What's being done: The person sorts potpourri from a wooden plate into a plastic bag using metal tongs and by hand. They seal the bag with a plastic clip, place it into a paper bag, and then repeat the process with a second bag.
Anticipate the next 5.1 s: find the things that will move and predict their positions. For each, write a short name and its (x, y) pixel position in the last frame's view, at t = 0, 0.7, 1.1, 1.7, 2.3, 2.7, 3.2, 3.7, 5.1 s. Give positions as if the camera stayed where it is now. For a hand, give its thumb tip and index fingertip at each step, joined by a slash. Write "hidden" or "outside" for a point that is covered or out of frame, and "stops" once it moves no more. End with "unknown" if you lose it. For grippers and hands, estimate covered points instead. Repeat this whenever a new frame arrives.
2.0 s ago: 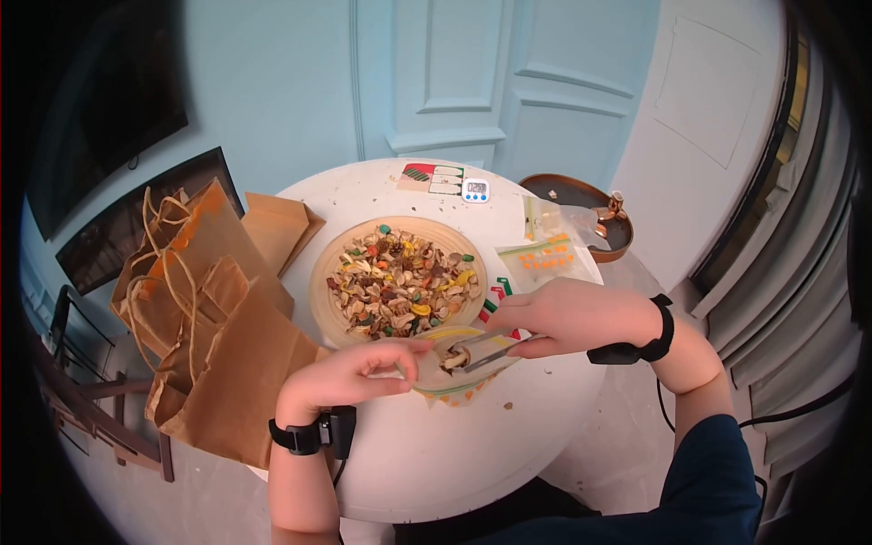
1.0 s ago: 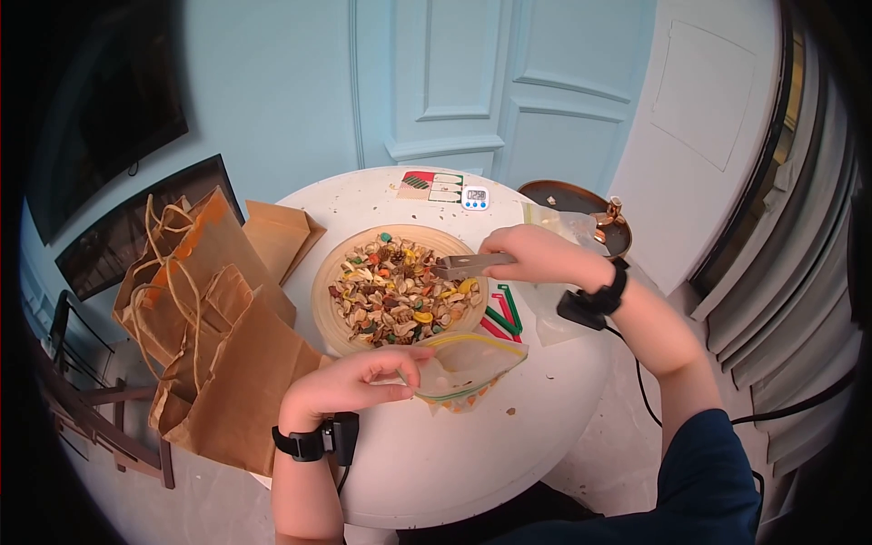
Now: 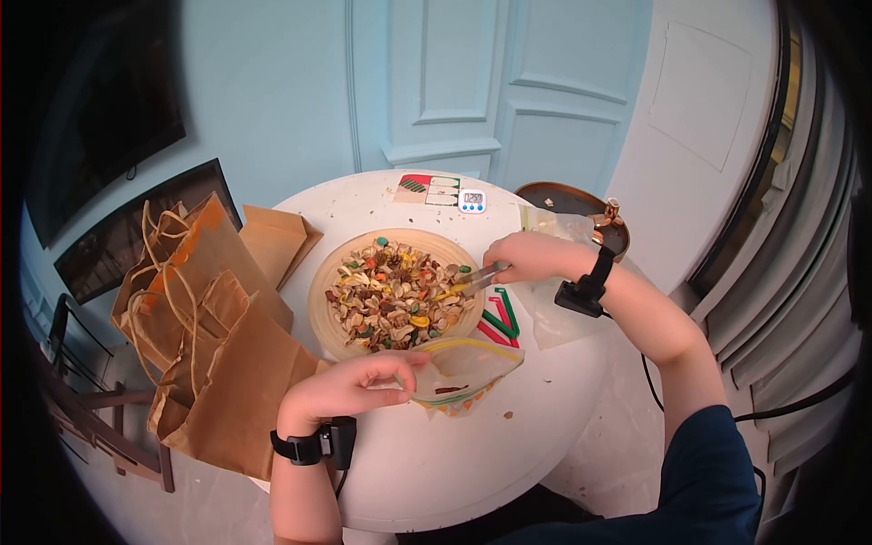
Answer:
metal tongs: (484, 274) (473, 270) (452, 277) (491, 306) (457, 276) (465, 264) (459, 257) (496, 348) (366, 331)
clear zip bag with yellow-green seal and orange print: (462, 376) (463, 377) (462, 377) (464, 378) (462, 377) (463, 377) (462, 379) (463, 378) (498, 400)
left hand: (407, 398)/(410, 396) (408, 398)/(411, 396) (409, 399)/(410, 398) (409, 399)/(411, 397) (409, 398)/(410, 396) (408, 399)/(409, 398) (407, 400)/(410, 399) (412, 398)/(412, 398) (358, 310)/(390, 322)
right hand: (501, 281)/(498, 270) (486, 287)/(477, 268) (466, 286)/(461, 272) (506, 318)/(493, 299) (469, 282)/(466, 267) (469, 281)/(467, 265) (460, 272)/(459, 262) (525, 353)/(508, 333) (520, 389)/(509, 352)

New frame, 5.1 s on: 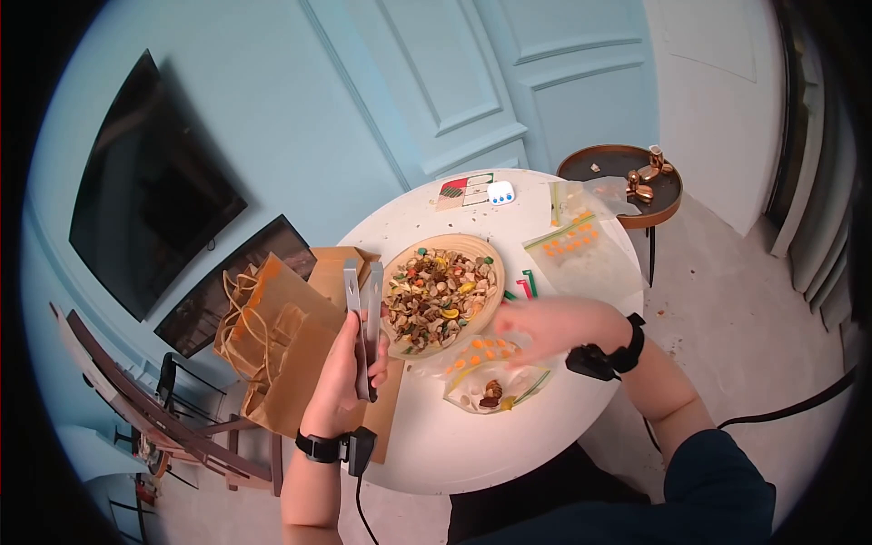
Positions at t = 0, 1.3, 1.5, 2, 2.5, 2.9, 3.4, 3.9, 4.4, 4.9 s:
metal tongs: (365, 327) (393, 291) (407, 327) (444, 368) (428, 351) (429, 365) (435, 368) (440, 361) (431, 358) (422, 339)
clear zip bag with yellow-green seal and orange print: (488, 375) (449, 371) (456, 362) (479, 365) (468, 376) (461, 388) (464, 388) (472, 393) (473, 380) (468, 371)
left hand: (354, 313)/(386, 318) (406, 296)/(386, 304) (416, 348)/(414, 338) (449, 395)/(437, 383) (441, 380)/(422, 375) (444, 390)/(427, 385) (443, 395)/(424, 393) (445, 392)/(435, 386) (435, 389)/(428, 382) (430, 365)/(413, 354)
right hand: (504, 364)/(500, 331) (462, 353)/(491, 349) (467, 338)/(493, 334) (484, 335)/(494, 330) (472, 346)/(466, 335) (461, 408)/(441, 388) (474, 394)/(477, 389) (476, 392)/(473, 377) (470, 350)/(476, 344) (489, 330)/(488, 322)

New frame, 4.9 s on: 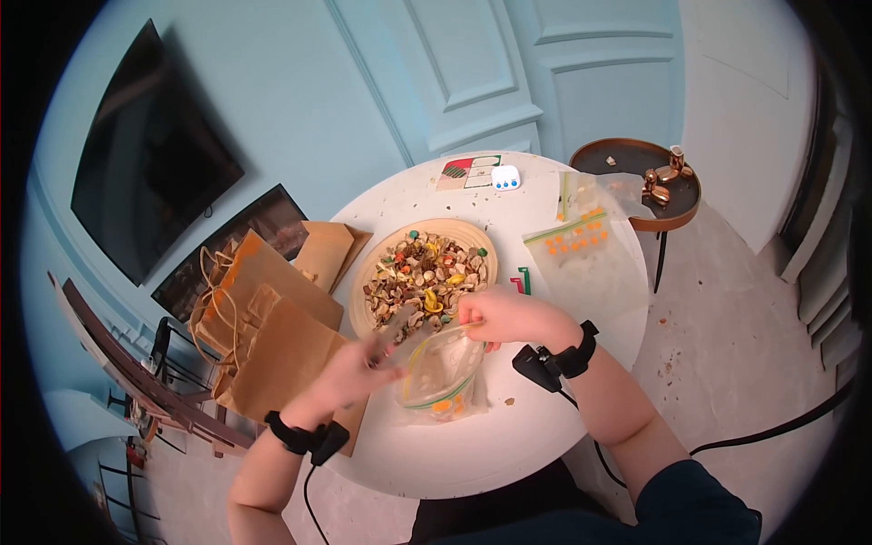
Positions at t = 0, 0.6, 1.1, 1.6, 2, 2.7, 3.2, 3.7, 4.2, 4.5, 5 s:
metal tongs: (395, 338) (400, 305) (384, 297) (394, 389) (377, 318) (377, 374) (369, 304) (377, 313) (376, 318) (383, 364) (394, 299)
left hand: (401, 368)/(385, 353) (408, 318)/(388, 307) (387, 308)/(375, 309) (386, 397)/(378, 394) (373, 330)/(354, 322) (364, 389)/(354, 378) (366, 317)/(347, 311) (375, 321)/(360, 315) (360, 333)/(355, 328) (367, 375)/(354, 366) (392, 312)/(383, 299)

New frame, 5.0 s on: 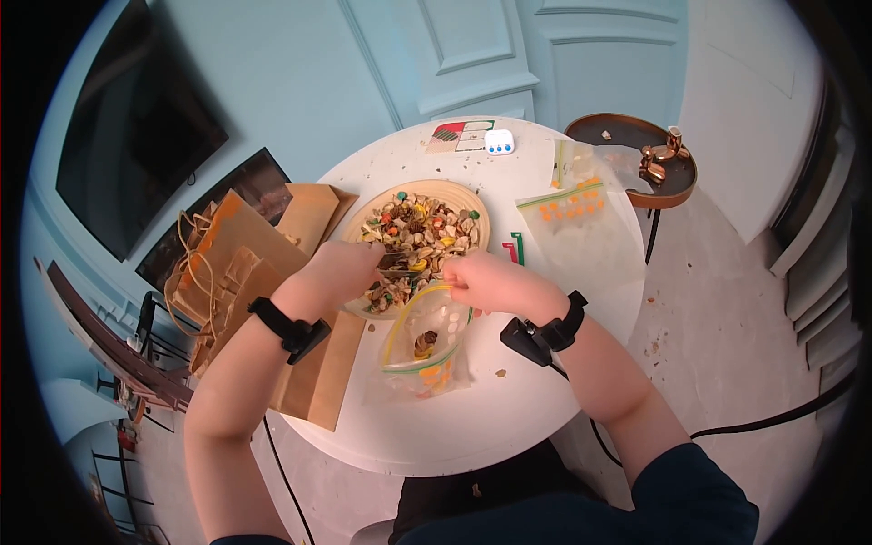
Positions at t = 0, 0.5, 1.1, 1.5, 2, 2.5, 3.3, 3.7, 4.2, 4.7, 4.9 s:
metal tongs: (380, 262) (361, 284) (363, 255) (363, 253) (360, 312) (344, 266) (354, 258) (352, 283) (350, 263) (355, 241) (355, 247)
left hand: (378, 276)/(368, 261) (349, 300)/(344, 291) (356, 267)/(341, 256) (354, 261)/(344, 255) (341, 326)/(335, 314) (337, 287)/(324, 273) (349, 265)/(335, 259) (334, 292)/(324, 281) (336, 289)/(323, 276) (348, 257)/(339, 242) (342, 250)/(336, 242)

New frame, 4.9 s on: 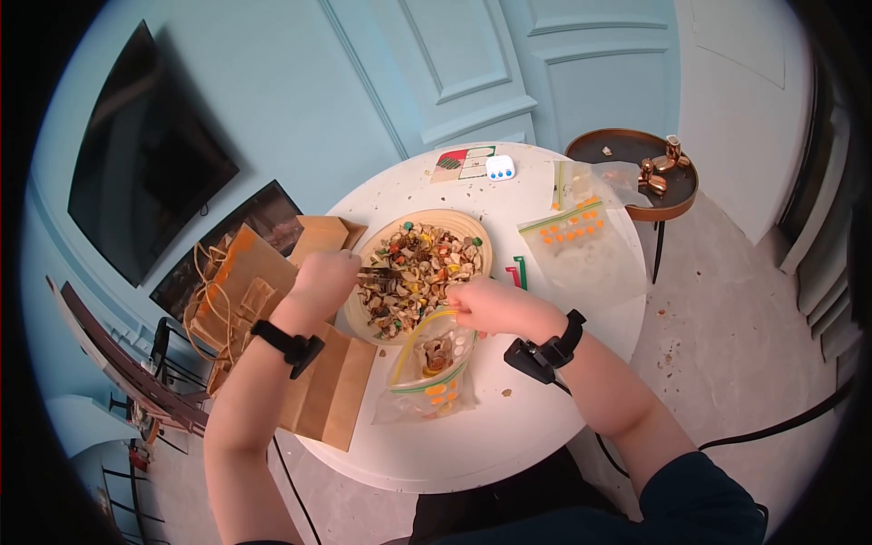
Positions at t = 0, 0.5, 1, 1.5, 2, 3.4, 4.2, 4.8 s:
metal tongs: (364, 277) (364, 353) (371, 264) (386, 256) (386, 262) (377, 244) (358, 294) (359, 267)
left hand: (352, 280)/(345, 272) (338, 366)/(333, 345) (365, 281)/(353, 262) (383, 268)/(369, 261) (385, 274)/(372, 265) (378, 257)/(361, 246) (340, 319)/(332, 300) (352, 289)/(336, 270)

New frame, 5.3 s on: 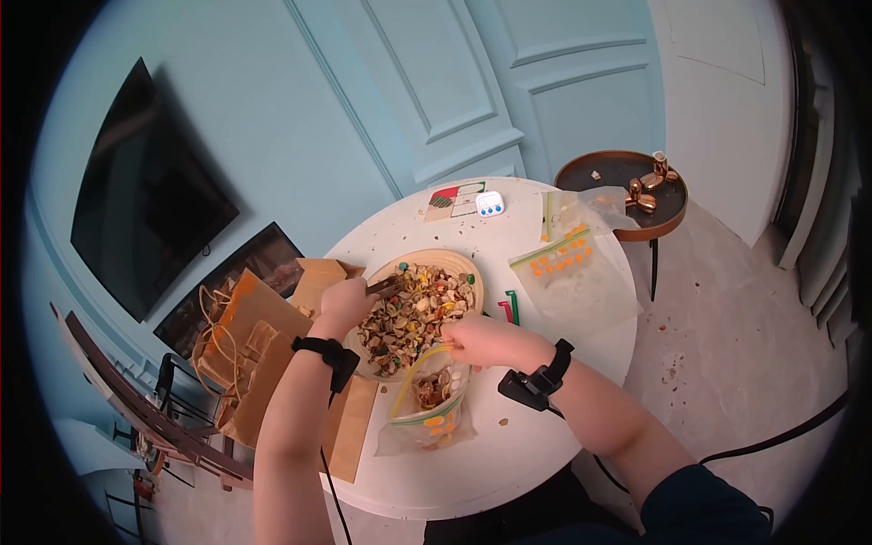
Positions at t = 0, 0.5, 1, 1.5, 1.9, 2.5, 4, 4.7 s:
metal tongs: (373, 292) (363, 336) (359, 312) (366, 299) (364, 341) (369, 323) (443, 246) (409, 264)
clear zip bag with yellow-green seal and orange print: (429, 401) (429, 400) (429, 400) (428, 401) (429, 401) (425, 402) (416, 401) (405, 405)
left hand: (375, 297)/(360, 296) (351, 350)/(344, 344) (357, 326)/(340, 317) (366, 305)/(354, 305) (349, 354)/(339, 349) (355, 347)/(353, 334) (381, 386)/(394, 388) (347, 339)/(350, 351)
right hand: (457, 353)/(463, 350) (458, 354)/(461, 350) (456, 352)/(459, 349) (456, 352)/(458, 349) (457, 351)/(459, 350) (444, 340)/(449, 333) (418, 287)/(421, 272) (411, 301)/(410, 287)

